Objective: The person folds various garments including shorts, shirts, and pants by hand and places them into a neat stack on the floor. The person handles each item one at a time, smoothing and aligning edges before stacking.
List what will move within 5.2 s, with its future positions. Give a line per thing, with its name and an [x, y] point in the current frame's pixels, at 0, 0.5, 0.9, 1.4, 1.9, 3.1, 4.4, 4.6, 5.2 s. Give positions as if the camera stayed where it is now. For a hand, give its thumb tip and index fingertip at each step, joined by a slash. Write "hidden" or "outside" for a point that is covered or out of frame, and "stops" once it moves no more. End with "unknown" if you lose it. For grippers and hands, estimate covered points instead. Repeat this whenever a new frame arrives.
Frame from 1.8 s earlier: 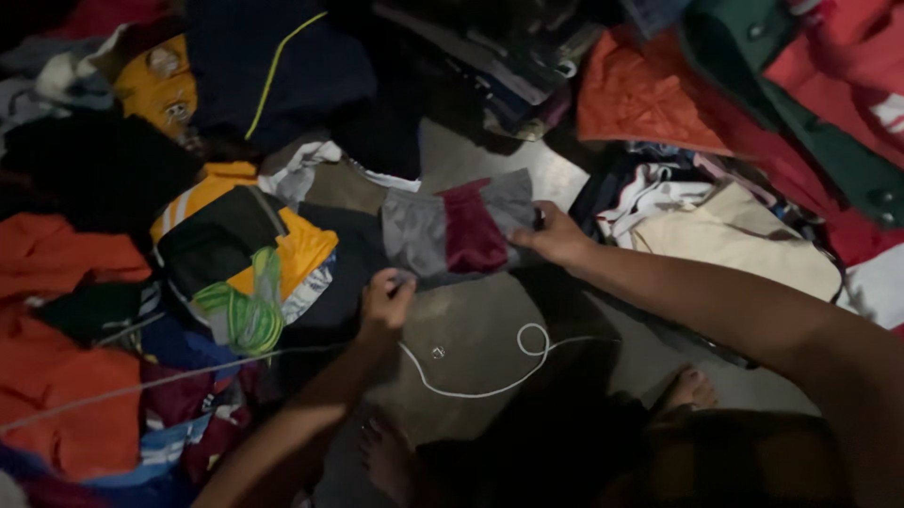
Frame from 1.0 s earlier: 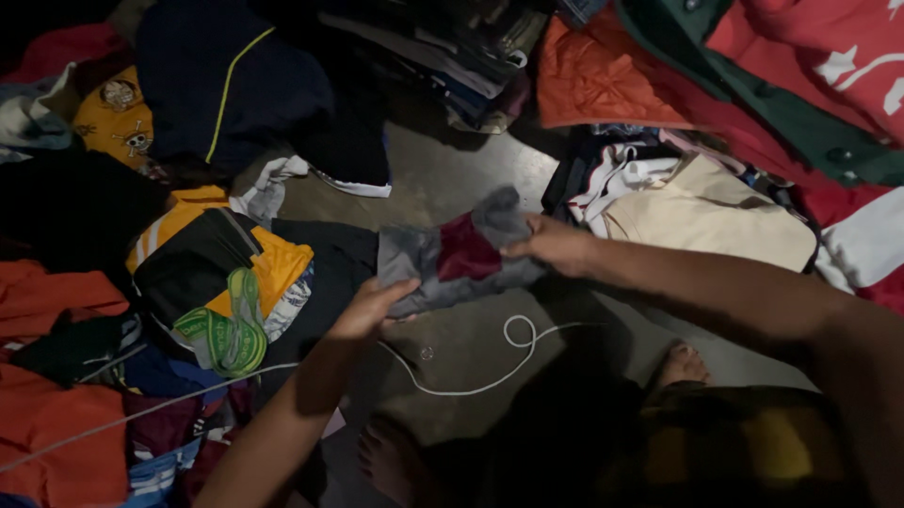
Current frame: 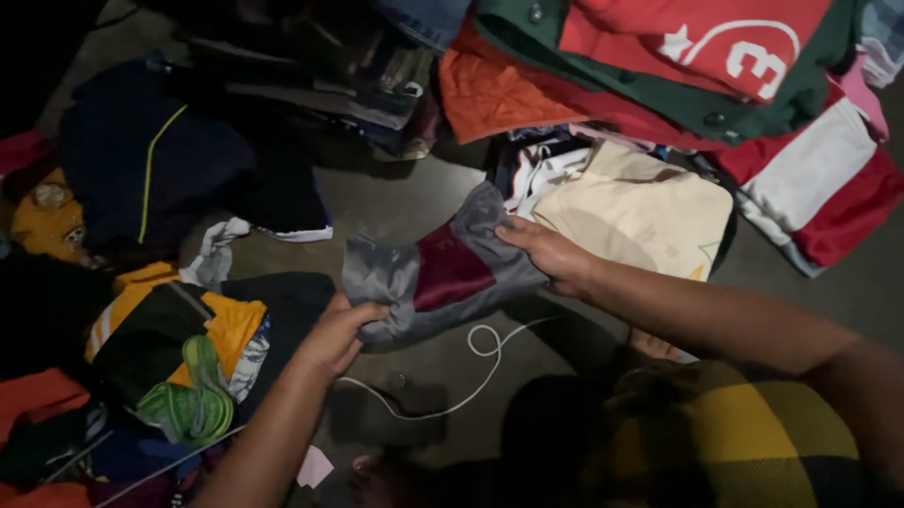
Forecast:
grey shorts with maroon stripe: [445, 271] [445, 256] [459, 244] outside outside outside [564, 275] [650, 255] [670, 236]
left hand: [384, 310]/[392, 288] [384, 296]/[393, 272] [369, 304]/[376, 240] outside outside outside [464, 292]/[479, 247] [523, 268]/[533, 215] [651, 275]/[664, 239]
right hand: [500, 229]/[482, 223] [511, 215]/[492, 211] [572, 216]/[528, 187] outside outside outside [640, 242]/[619, 244] [732, 241]/[709, 230] [651, 268]/[659, 227]

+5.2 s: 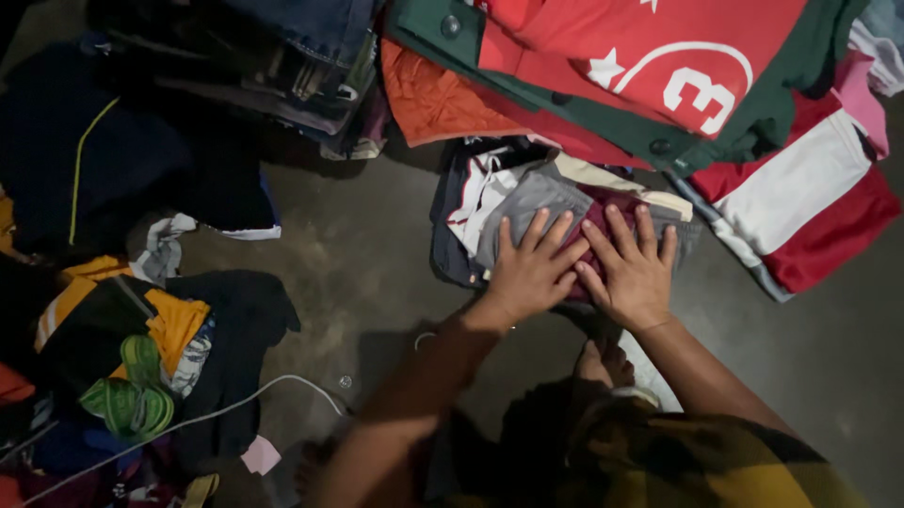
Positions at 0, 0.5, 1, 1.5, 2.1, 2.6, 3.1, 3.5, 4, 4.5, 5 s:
grey shorts with maroon stripe: [593, 233] [628, 212] stops
yellow shorts with black stripe: [116, 322] [116, 322] [116, 322] [116, 322] [70, 359] [211, 321] [184, 245] [177, 258] [155, 253] [202, 231] [212, 208]
left hand: [578, 271]/[589, 236] [528, 257]/[533, 235] [380, 348]/[377, 334] [307, 350]/[304, 344] [141, 311]/[126, 295] outside [40, 315]/[18, 299] outside outside [12, 280]/outside outside
right hand: [580, 263]/[588, 223] [532, 253]/[509, 208] [382, 331]/[353, 310] [286, 355]/[261, 339] [243, 309]/[209, 264] [255, 202]/[215, 186] [304, 140]/[280, 150] [317, 120]/[290, 100] [350, 199]/[333, 164] [309, 92]/[315, 77] [310, 94]/[309, 73]

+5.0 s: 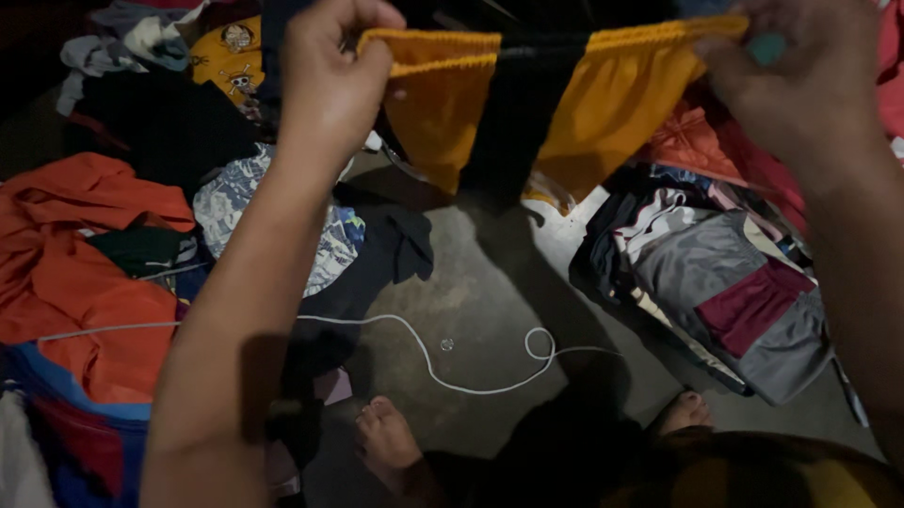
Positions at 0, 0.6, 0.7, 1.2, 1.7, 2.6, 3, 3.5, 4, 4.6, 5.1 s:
yellow shorts with black stripe: [530, 110] [499, 253] [497, 256] [491, 209] [491, 220] [694, 232] outside outside outside outside outside
left hand: [384, 46]/[400, 27] [451, 361]/[462, 351] [443, 363]/[453, 356] [420, 170]/[406, 153] [459, 225]/[444, 209] [627, 192]/[627, 193] [853, 206]/[838, 199] outside outside outside outside
right hand: [700, 60]/[720, 43] [591, 323]/[580, 319] [586, 320]/[575, 314] [572, 189]/[586, 147] [523, 237]/[534, 231] [781, 266]/[738, 230] outside outside outside outside outside

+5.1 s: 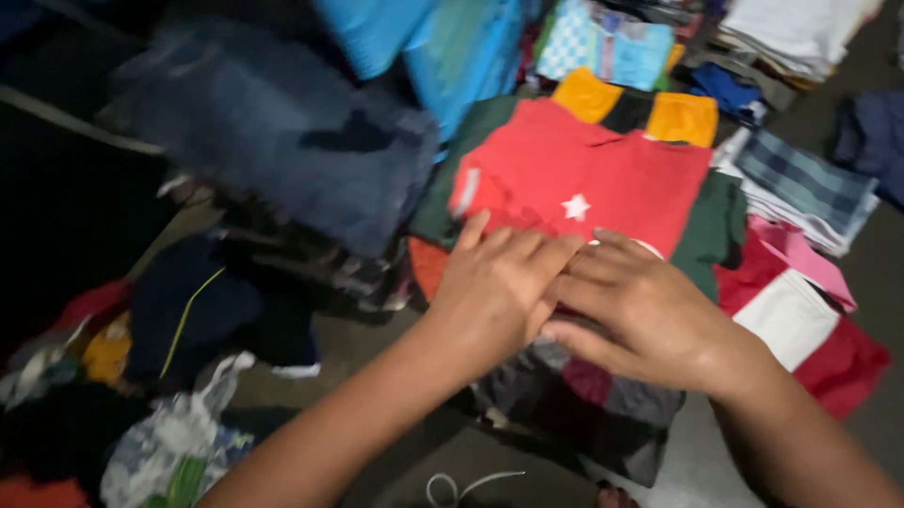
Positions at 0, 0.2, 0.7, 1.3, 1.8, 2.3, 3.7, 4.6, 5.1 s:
white and grey patterned shorts: [169, 452] [169, 452] [169, 452] [164, 502] outside outside [234, 431] [330, 437] [313, 383]
grey briefs with green waistband: [184, 484] [184, 484] [184, 484] outside outside outside outside stops
left hand: [549, 296]/[570, 238] [431, 404]/[443, 339] outside/[313, 499] [243, 502]/[225, 473] outside outside outside outside [293, 414]/[275, 376]
right hand: [554, 334]/[546, 296] [453, 449]/[421, 398] outside outside/[251, 504] [225, 503]/[178, 464] [213, 449]/[203, 432] [366, 355]/[352, 349] [451, 419]/[436, 417] [390, 349]/[369, 322]

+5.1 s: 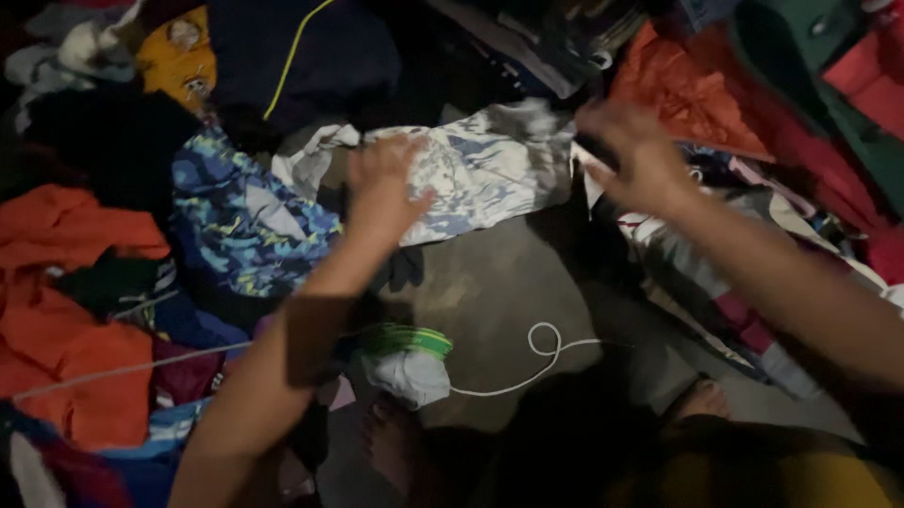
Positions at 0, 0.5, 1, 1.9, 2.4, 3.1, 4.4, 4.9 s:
grey shorts with maroon stripe: [749, 308] [749, 308] [730, 312] [867, 362] outside outside stops
white and grey patterned shorts: [473, 172] [471, 169] [471, 169] [471, 169] [471, 169] [471, 169] [478, 221] [734, 273]
folded stack of cream, white and dark shorts: [734, 282] [734, 282] [688, 303] [815, 356] [892, 320] outside stops
left hand: [431, 199]/[427, 146] [627, 260]/[591, 199] [641, 249]/[612, 230] [784, 309]/[758, 296] [774, 298]/[809, 264] [723, 307]/[744, 288] [411, 209]/[419, 196] [589, 260]/[602, 235]
right hand: [590, 166]/[584, 124] [789, 307]/[822, 295] [791, 354]/[765, 334] [899, 397]/[874, 374] [827, 312]/[865, 302] [743, 301]/[767, 251] [553, 239]/[540, 239] [753, 369]/[751, 339]

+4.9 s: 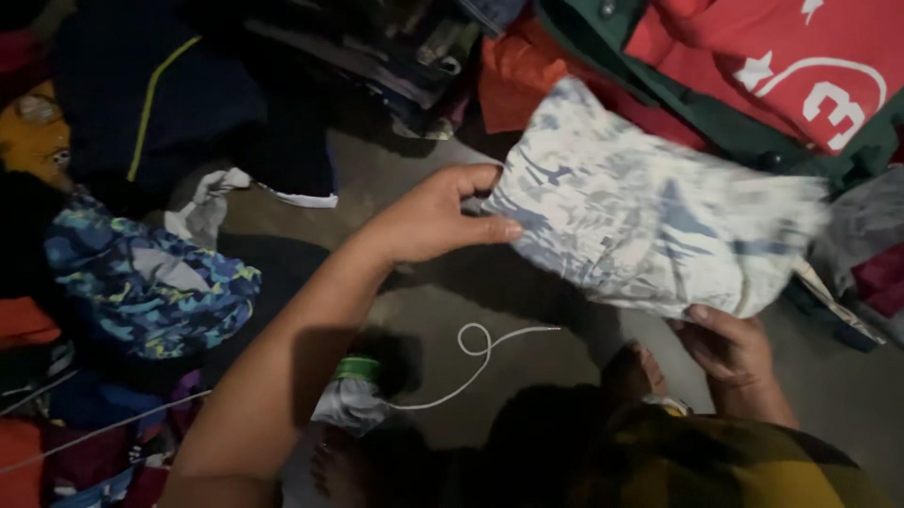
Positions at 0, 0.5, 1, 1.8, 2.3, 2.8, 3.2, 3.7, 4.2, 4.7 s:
white and grey patterned shorts: [643, 219] [609, 230] [594, 212] stops
blue camouflage shorts: [148, 282] [148, 282] [148, 282] [148, 282] [159, 284] [327, 217] [367, 245] [374, 245] [383, 223] [247, 169]
left hand: [502, 232]/[513, 208] [547, 202]/[541, 160] [579, 269]/[605, 232] [389, 280]/[383, 253] [245, 305]/[229, 290] [261, 259]/[272, 260] [339, 266]/[338, 234] [387, 218]/[373, 185] [374, 250]/[374, 216] [131, 216]/[32, 182]
right hand: [693, 307]/[686, 280] [670, 299]/[689, 287] [593, 297]/[592, 244] [432, 288]/[384, 278] [339, 312]/[287, 279] [380, 217]/[370, 177] [485, 212]/[481, 193] [458, 203]/[459, 174] [456, 151]/[445, 139] [500, 35]/[479, 16]

